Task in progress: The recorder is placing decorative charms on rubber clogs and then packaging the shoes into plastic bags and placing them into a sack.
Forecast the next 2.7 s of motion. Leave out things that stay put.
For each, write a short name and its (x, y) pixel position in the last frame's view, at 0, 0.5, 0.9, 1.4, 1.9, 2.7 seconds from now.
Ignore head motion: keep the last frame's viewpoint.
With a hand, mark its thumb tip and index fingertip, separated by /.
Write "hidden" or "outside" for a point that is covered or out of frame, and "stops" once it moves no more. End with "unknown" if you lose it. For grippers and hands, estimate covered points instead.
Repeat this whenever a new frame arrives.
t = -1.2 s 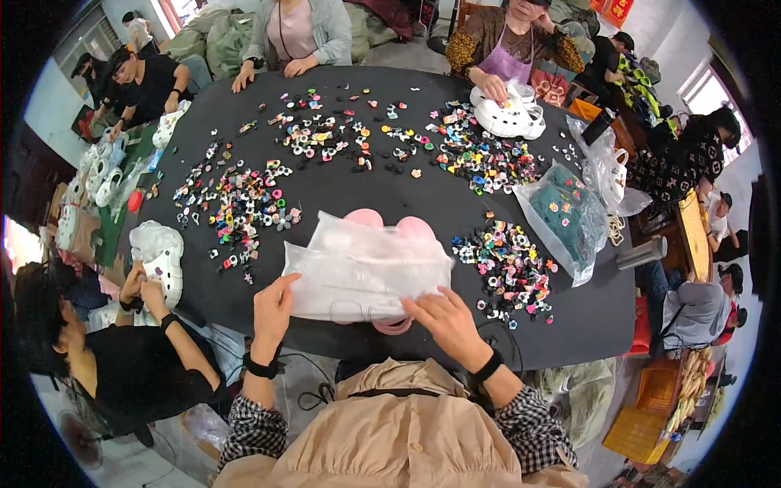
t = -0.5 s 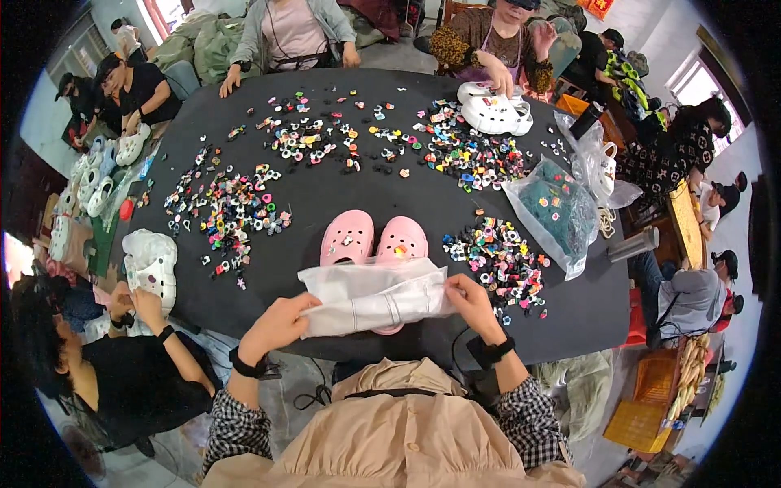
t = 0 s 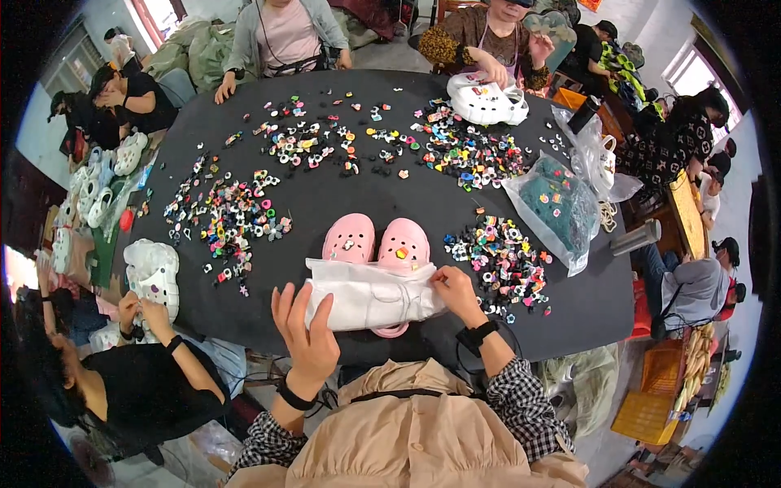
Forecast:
translucent white plastic bag: (372, 295) (380, 301) (382, 297) (359, 304) (346, 289) (328, 279)
left hand: (317, 318)/(325, 296) (358, 322)/(368, 295) (368, 319)/(364, 282) (349, 327)/(343, 291) (338, 317)/(342, 292) (340, 320)/(334, 291)
right hand: (438, 281)/(437, 278) (434, 293)/(436, 282) (407, 319)/(398, 283) (356, 311)/(358, 278) (350, 300)/(357, 269) (347, 293)/(348, 280)

